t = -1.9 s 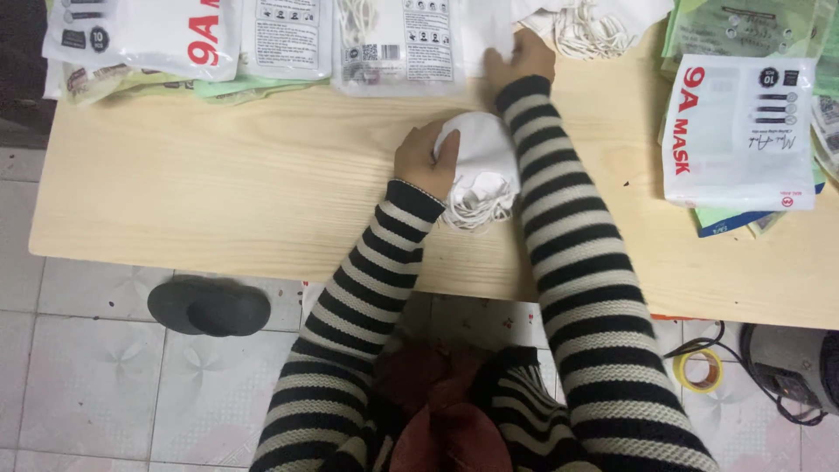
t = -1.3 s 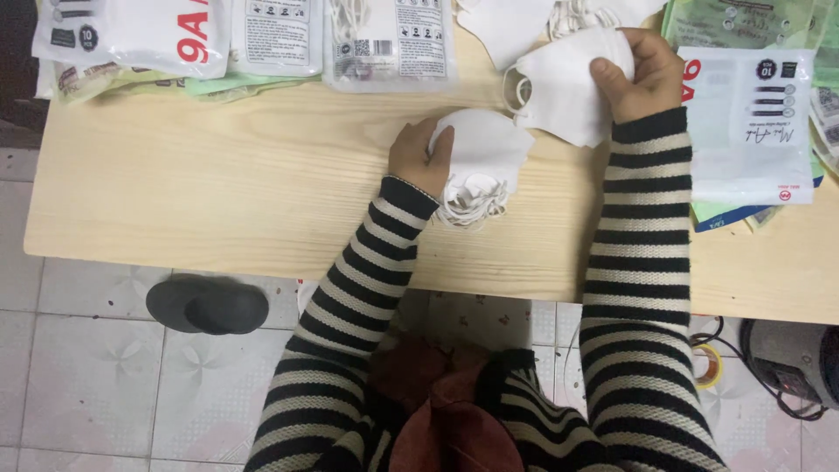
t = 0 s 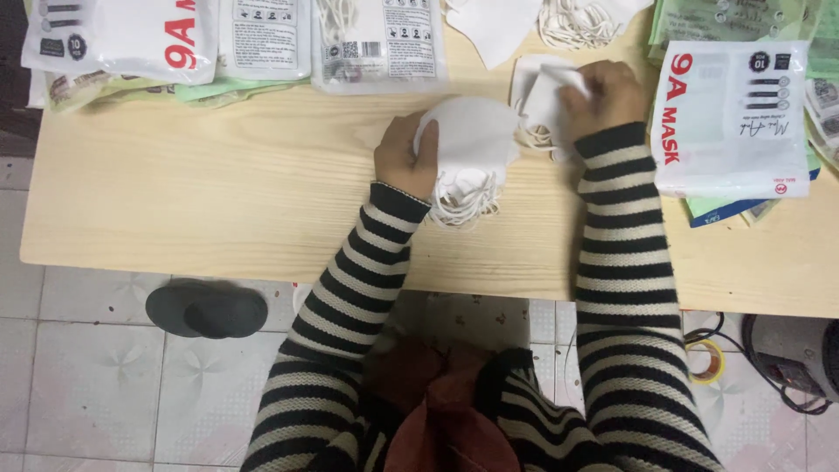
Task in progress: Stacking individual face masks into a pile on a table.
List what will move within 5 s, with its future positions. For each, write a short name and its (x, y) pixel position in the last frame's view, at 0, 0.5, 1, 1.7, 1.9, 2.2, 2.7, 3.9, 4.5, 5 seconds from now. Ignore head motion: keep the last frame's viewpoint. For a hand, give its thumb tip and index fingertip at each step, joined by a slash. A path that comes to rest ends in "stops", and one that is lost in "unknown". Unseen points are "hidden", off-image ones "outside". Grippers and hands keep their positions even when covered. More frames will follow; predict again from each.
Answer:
stack of white face masks: (469, 153) (461, 170) (458, 172) (474, 168) (473, 169) (474, 165) (463, 185) (468, 165) (466, 167) (468, 158)
white face mask: (556, 100) (523, 144) (525, 151) (481, 155) (480, 156) (481, 150) hidden hidden hidden hidden
white face mask: hidden hidden hidden hidden hidden (558, 72) (475, 141) (473, 146) hidden hidden
left hand: (432, 126)/(437, 113) (436, 131)/(449, 114) (424, 112)/(452, 123) (443, 129)/(450, 119) (443, 129)/(450, 118) (441, 127)/(445, 115) (424, 118)/(437, 108) (430, 126)/(440, 110) (442, 130)/(450, 117) (428, 122)/(443, 113)
right hand: (565, 88)/(580, 79) (530, 113)/(534, 112) (521, 119)/(525, 120) (547, 90)/(583, 54) (546, 95)/(577, 65) (572, 86)/(581, 83) (490, 133)/(493, 112) (554, 88)/(583, 72) (540, 82)/(545, 56) (514, 69)/(514, 55)

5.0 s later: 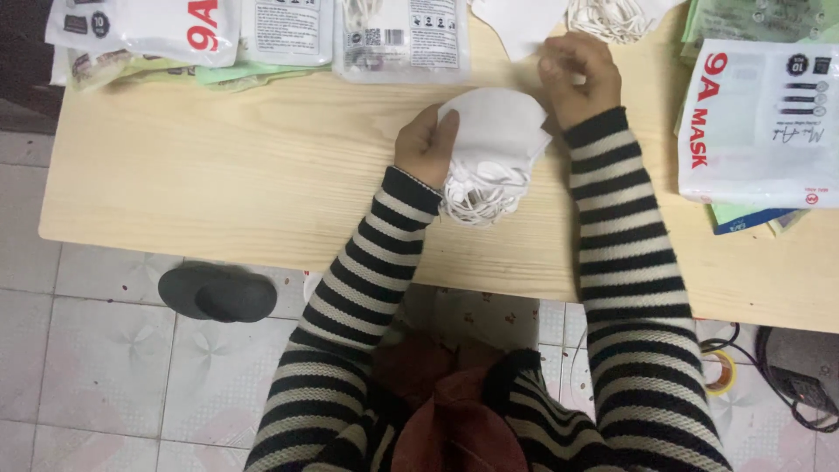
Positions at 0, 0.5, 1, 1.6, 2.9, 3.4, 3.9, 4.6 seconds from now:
stack of white face masks: (490, 152) (489, 152) (486, 164) (483, 182) (579, 79) (532, 101) stops
white face mask: (519, 24) (543, 33) (501, 129) hidden hidden hidden hidden hidden
second stack of white face masks: hidden hidden hidden (459, 102) (459, 131) (470, 132) (467, 132) (461, 136)
left hand: (452, 113)/(467, 105) (453, 116)/(458, 99) (446, 105)/(460, 86) (410, 86)/(423, 65) (421, 101)/(436, 95) (419, 97)/(439, 84) (429, 104)/(440, 88) (427, 107)/(437, 94)
right hand: (543, 62)/(544, 48) (567, 26)/(578, 14) (532, 93)/(542, 86) (508, 92)/(525, 58) (616, 43)/(618, 48) (492, 100)/(504, 98) (536, 71)/(534, 69) (600, 103)/(575, 85)

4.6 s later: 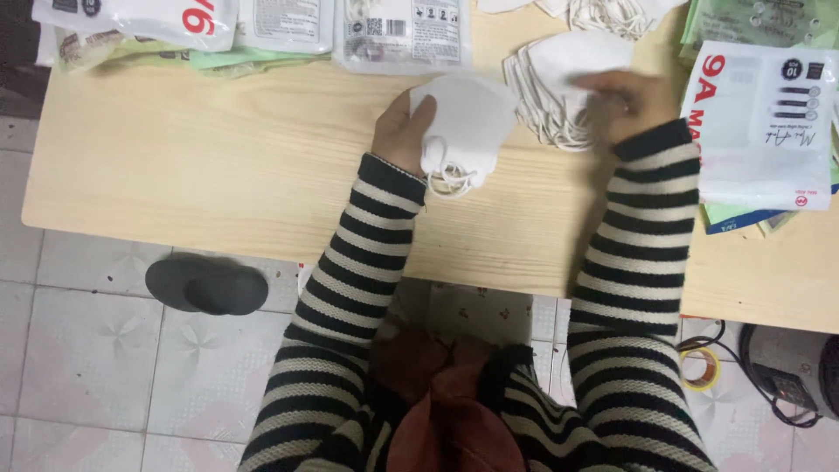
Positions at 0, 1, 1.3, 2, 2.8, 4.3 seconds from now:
second stack of white face masks: (463, 128) (459, 122) (455, 124) (475, 140) (474, 142) (465, 136)
white face mask: (574, 72) (562, 58) (478, 103) (482, 132) (482, 133) hidden
white face mask: hidden hidden hidden hidden (574, 71) (472, 120)
left hand: (429, 98)/(440, 84) (427, 93)/(438, 81) (419, 87)/(430, 74) (447, 108)/(456, 90) (447, 109)/(458, 95) (431, 97)/(445, 86)
right hand: (602, 98)/(578, 80) (577, 56)/(603, 50) (498, 94)/(519, 95) (589, 54)/(606, 28) (606, 61)/(625, 39) (509, 84)/(516, 83)

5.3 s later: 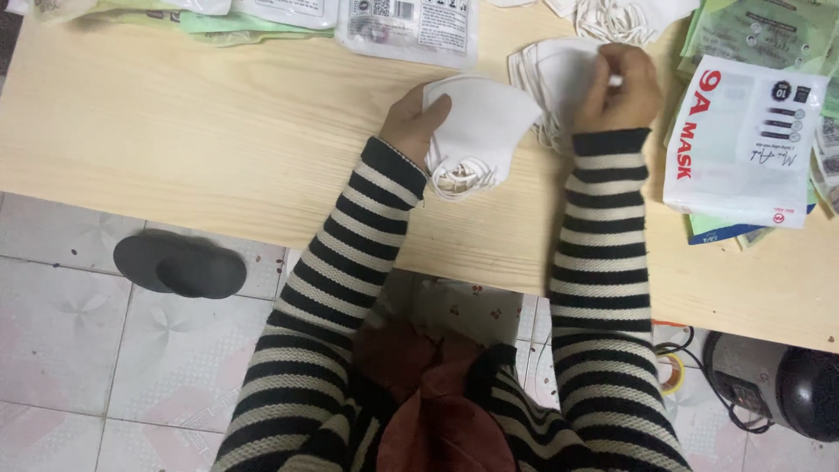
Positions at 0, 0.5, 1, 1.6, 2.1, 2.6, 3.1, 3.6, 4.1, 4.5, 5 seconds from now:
second stack of white face masks: (475, 131) (475, 134) (471, 135) (464, 136) (468, 136) (456, 138) (480, 138) (484, 146) (482, 149) (477, 146) (479, 141)
white face mask: hidden (572, 77) (579, 78) (493, 136) (483, 138) (515, 102) (487, 130) (491, 139) (490, 141) (482, 138) hidden
white face mask: hidden hidden hidden hidden hidden hidden hidden (572, 77) (577, 80) (580, 75) (486, 126)
left hand: (447, 97)/(456, 81) (448, 98)/(460, 86) (446, 101)/(453, 87) (443, 92)/(454, 84) (443, 89)/(455, 87) (436, 85)/(449, 81) (453, 103)/(458, 82) (456, 125)/(463, 69) (453, 124)/(475, 120) (455, 106)/(466, 107) (445, 95)/(463, 100)
right hand: (604, 64)/(593, 61) (579, 91)/(614, 41) (609, 83)/(624, 75) (504, 124)/(525, 107) (489, 125)/(515, 113) (553, 71)/(560, 82) (539, 77)/(545, 84) (569, 88)/(647, 31) (611, 64)/(672, 18) (612, 67)/(632, 58) (584, 62)/(593, 70)

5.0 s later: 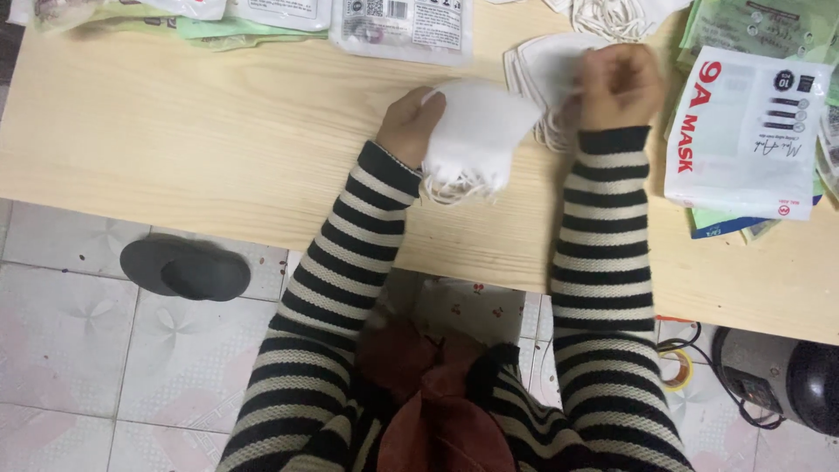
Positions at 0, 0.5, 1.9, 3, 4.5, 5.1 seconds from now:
white face mask: hidden (568, 66) (475, 111) (473, 126) hidden hidden
white face mask: hidden hidden hidden (574, 72) (471, 122) (471, 122)
left hand: (439, 94)/(458, 99) (440, 103)/(450, 100) (426, 82)/(448, 93) (431, 94)/(449, 101) stops
right hand: (579, 56)/(588, 64) (568, 75)/(629, 27) (489, 102)/(512, 104) (617, 53)/(627, 45) (562, 78)/(611, 28) (577, 71)/(584, 69)

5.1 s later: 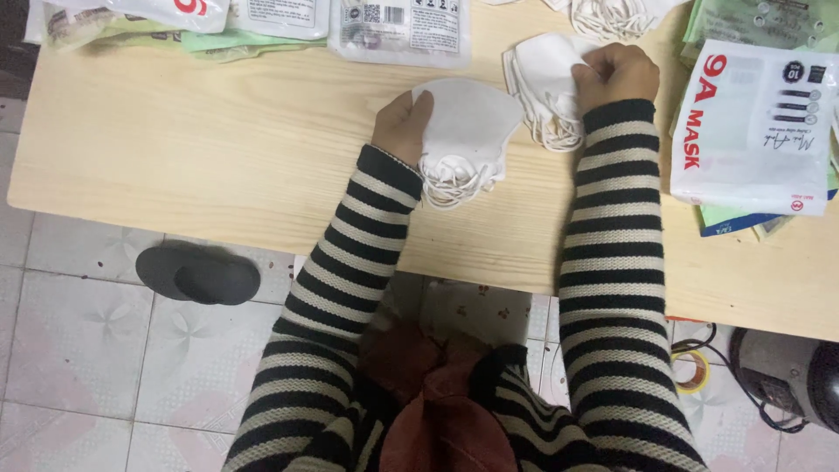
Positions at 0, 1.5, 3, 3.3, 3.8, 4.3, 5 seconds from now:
second stack of white face masks: (467, 136) (463, 141) (468, 138) (462, 139) (458, 153) (470, 135) (472, 136)
white face mask: (556, 71) (546, 61) (475, 117) hidden hidden hidden hidden
white face mask: hidden hidden (574, 63) (535, 74) (497, 94) (477, 120) (478, 120)
right hand: (580, 66)/(587, 64) (596, 63)/(591, 65) (616, 44)/(625, 46) (587, 50)/(602, 56) (540, 72)/(550, 70) (579, 61)/(581, 70) (589, 72)/(610, 48)

